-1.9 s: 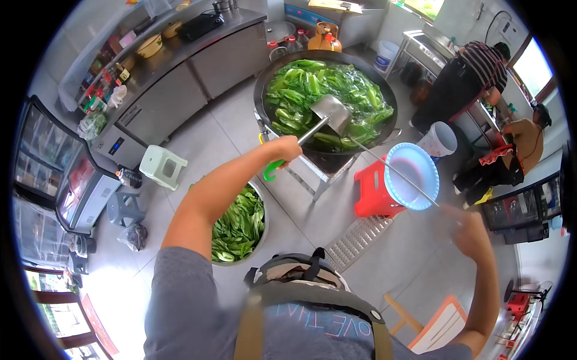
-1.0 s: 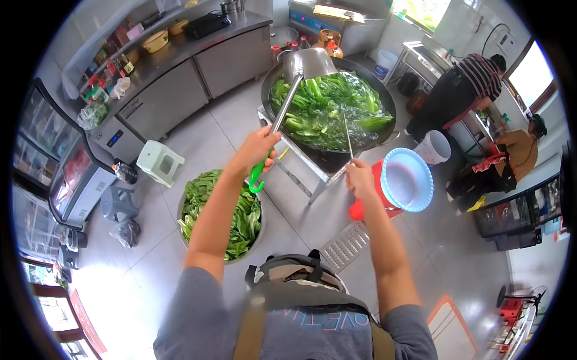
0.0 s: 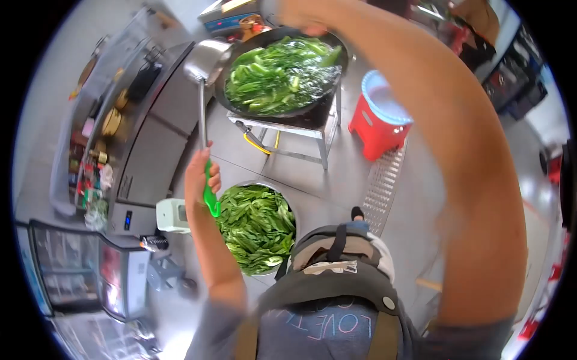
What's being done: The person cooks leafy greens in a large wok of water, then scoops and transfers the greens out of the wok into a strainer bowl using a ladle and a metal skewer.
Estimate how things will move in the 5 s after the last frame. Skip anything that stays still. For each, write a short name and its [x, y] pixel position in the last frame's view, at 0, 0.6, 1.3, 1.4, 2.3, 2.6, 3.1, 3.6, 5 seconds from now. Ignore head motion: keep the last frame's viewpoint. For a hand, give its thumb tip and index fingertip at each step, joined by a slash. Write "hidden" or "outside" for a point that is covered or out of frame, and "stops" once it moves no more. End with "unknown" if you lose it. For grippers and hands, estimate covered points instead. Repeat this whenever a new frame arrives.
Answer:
steel ladle with green handle: [202, 110] [197, 111] [201, 105] [202, 106] [193, 111] [189, 115] [183, 119] [187, 121] [201, 96]
long metal skewer: hidden [307, 86] [264, 40] [261, 47] [296, 62] [301, 75] [254, 78] [262, 85] [299, 65]
batch of blanched leafy greens: [279, 75] [255, 73] [263, 70] [265, 70] [251, 72] [254, 76] [249, 77] [259, 71] [262, 68]
left hand: [204, 152]/[209, 149] [210, 148]/[215, 143] [224, 141]/[230, 136] [226, 141]/[232, 136] [213, 147]/[220, 141] [211, 150]/[218, 145] [203, 153]/[211, 147] [206, 161]/[212, 154] [217, 137]/[225, 129]
right hand: [314, 42]/[318, 42] [352, 105]/[344, 98] [281, 54]/[280, 51] [283, 61]/[280, 56] [362, 73]/[347, 63] [365, 91]/[355, 82] [290, 88]/[282, 78] [281, 97]/[281, 91] [335, 77]/[333, 74]

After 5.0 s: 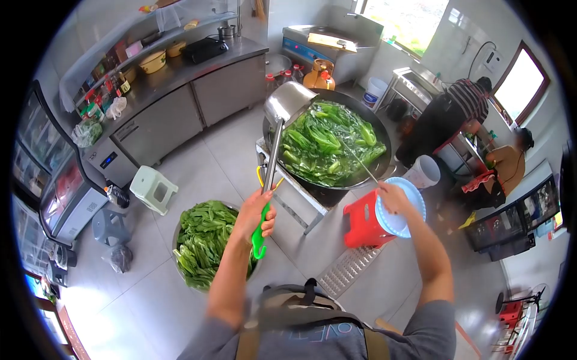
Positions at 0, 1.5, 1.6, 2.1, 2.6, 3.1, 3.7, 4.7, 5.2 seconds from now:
steel ladle with green handle: [276, 143] [263, 156] [264, 153] [268, 157] [272, 161] [262, 158] [264, 160] [257, 173] [254, 180]
long metal skewer: [359, 161] [367, 146] [374, 137] [368, 166] [384, 158] [364, 192] [348, 176] [349, 192] [370, 199]
left hand: [269, 193]/[276, 187] [263, 212]/[269, 204] [264, 211]/[269, 202] [262, 216]/[268, 208] [259, 216]/[267, 208] [250, 216]/[259, 208] [250, 219]/[259, 210] unknown
right hand: [381, 191]/[379, 186] [377, 164]/[375, 159] [386, 170]/[385, 164] [380, 192]/[378, 185] [387, 202]/[390, 193] [375, 225]/[373, 221] [344, 199]/[346, 196] [378, 238]/[376, 228] [395, 231]/[390, 216]

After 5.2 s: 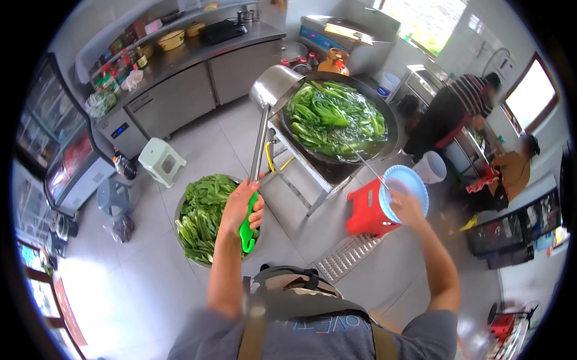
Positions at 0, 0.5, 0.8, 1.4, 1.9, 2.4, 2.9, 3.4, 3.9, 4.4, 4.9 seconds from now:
steel ladle with green handle: [262, 130] [301, 149] [313, 160] [318, 157] [306, 162] [313, 165] [314, 166] [304, 139] [266, 110] [245, 101] [246, 104]
long metal skewer: [371, 170] [353, 148] [346, 138] [372, 131] [361, 166] [354, 162] [383, 163] [394, 143] [362, 145] [362, 120] [357, 138]
batch of blanched leafy greens: [335, 118] [355, 126] [352, 123] [359, 127] [361, 128] [363, 127] [365, 131] [352, 122] [332, 114] [327, 113] [326, 111]
left hand: [256, 183]/[264, 178] [306, 204]/[308, 195] [322, 215]/[321, 206] [325, 213]/[324, 204] [313, 218]/[315, 208] [318, 219]/[320, 211] [320, 217]/[320, 208] [308, 188]/[309, 183] [257, 157]/[264, 155] [238, 147]/[246, 144] [239, 150]/[247, 147]
right hand: [395, 204]/[390, 188] [391, 173]/[385, 164] [369, 157]/[363, 149] [390, 164]/[385, 157] [376, 200]/[370, 192] [379, 193]/[374, 182] [416, 191]/[409, 184] [405, 160]/[400, 157] [376, 168]/[372, 165] [370, 170]/[371, 161] [391, 176]/[388, 170]

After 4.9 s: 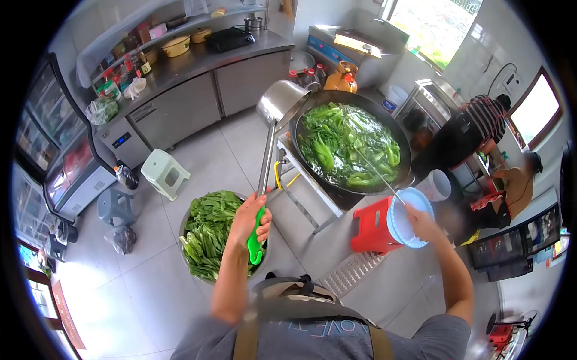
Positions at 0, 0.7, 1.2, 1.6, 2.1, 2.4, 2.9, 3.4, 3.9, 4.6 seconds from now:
steel ladle with green handle: [270, 144] [260, 145] [257, 147] [261, 147] [263, 140] [262, 140] [264, 139] [270, 144] [265, 148] [289, 150]
long metal skewer: [379, 175] [350, 147] [359, 153] [354, 155] [380, 150] [391, 154] [341, 153] [333, 160] [335, 170] [341, 187]
left hand: [263, 198]/[271, 192] [258, 201]/[265, 194] [255, 203]/[262, 196] [255, 204]/[263, 197] [255, 197]/[264, 191] [255, 195]/[262, 189] [255, 197]/[263, 190] [258, 197]/[266, 191] [255, 201]/[264, 195] [278, 188]/[283, 188]
right hand: [410, 216]/[406, 208] [369, 172]/[365, 165] [371, 167]/[367, 165] [365, 183]/[366, 172] [393, 173]/[389, 169] [402, 168]/[399, 173] [338, 188]/[341, 182] [341, 195]/[344, 183] [350, 220]/[350, 206] [358, 248]/[362, 236]

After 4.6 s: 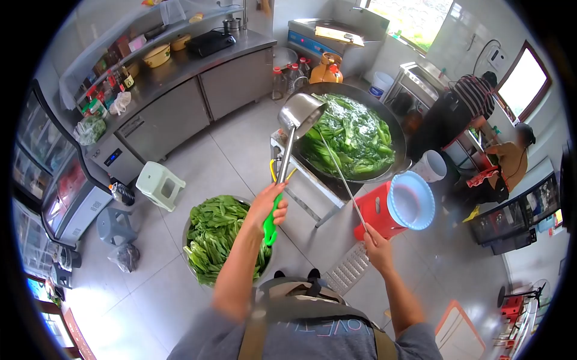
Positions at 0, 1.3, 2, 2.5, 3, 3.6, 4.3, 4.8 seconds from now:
steel ladle with green handle: [289, 148] [271, 137] [277, 131] [262, 130] [259, 131] [282, 135] [276, 141] [284, 140]
long metal skewer: [343, 178] [344, 170] [352, 171] [377, 115] [368, 115] [380, 161] [388, 168] [391, 134]
left hand: [282, 187]/[287, 186] [267, 174]/[272, 173] [273, 166]/[279, 165] [261, 171]/[268, 167] [257, 181]/[265, 175] [274, 183]/[284, 177] [267, 193]/[276, 187] [273, 191]/[281, 184]
right hand: [366, 236]/[369, 225] [369, 202]/[367, 191] [378, 224]/[375, 216] [384, 139]/[378, 141] [373, 142]/[368, 140] [384, 185]/[382, 185] [404, 215]/[405, 204] [405, 191]/[408, 180]

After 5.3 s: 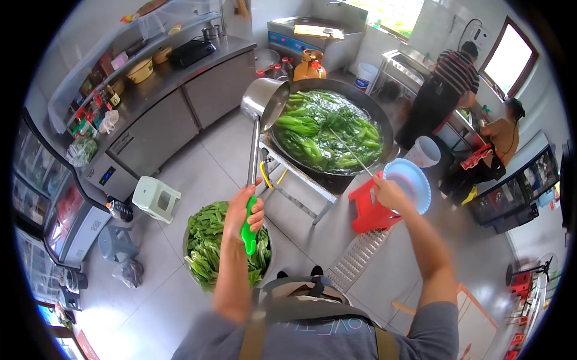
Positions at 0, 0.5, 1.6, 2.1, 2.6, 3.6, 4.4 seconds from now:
steel ladle with green handle: [254, 142] [252, 148] [301, 170] [320, 191] [301, 193] [306, 193] [276, 213]
long metal skewer: [352, 153] [365, 160] [390, 149] [419, 166] [402, 161] [391, 143] [380, 174]
batch of blanched leafy greens: [326, 130] [322, 134] [356, 139] [377, 139] [354, 135] [343, 133] [347, 138]
left hand: [251, 187]/[261, 181] [249, 193]/[258, 187] [308, 222]/[312, 210] [332, 242]/[333, 230] [312, 246]/[317, 234] [321, 242]/[321, 248] [299, 260]/[297, 271]
right hand: [378, 184]/[374, 175] [403, 196]/[399, 187] [418, 200]/[414, 189] [448, 185]/[442, 183] [426, 182]/[418, 176] [406, 164]/[401, 158] [399, 192]/[393, 185]

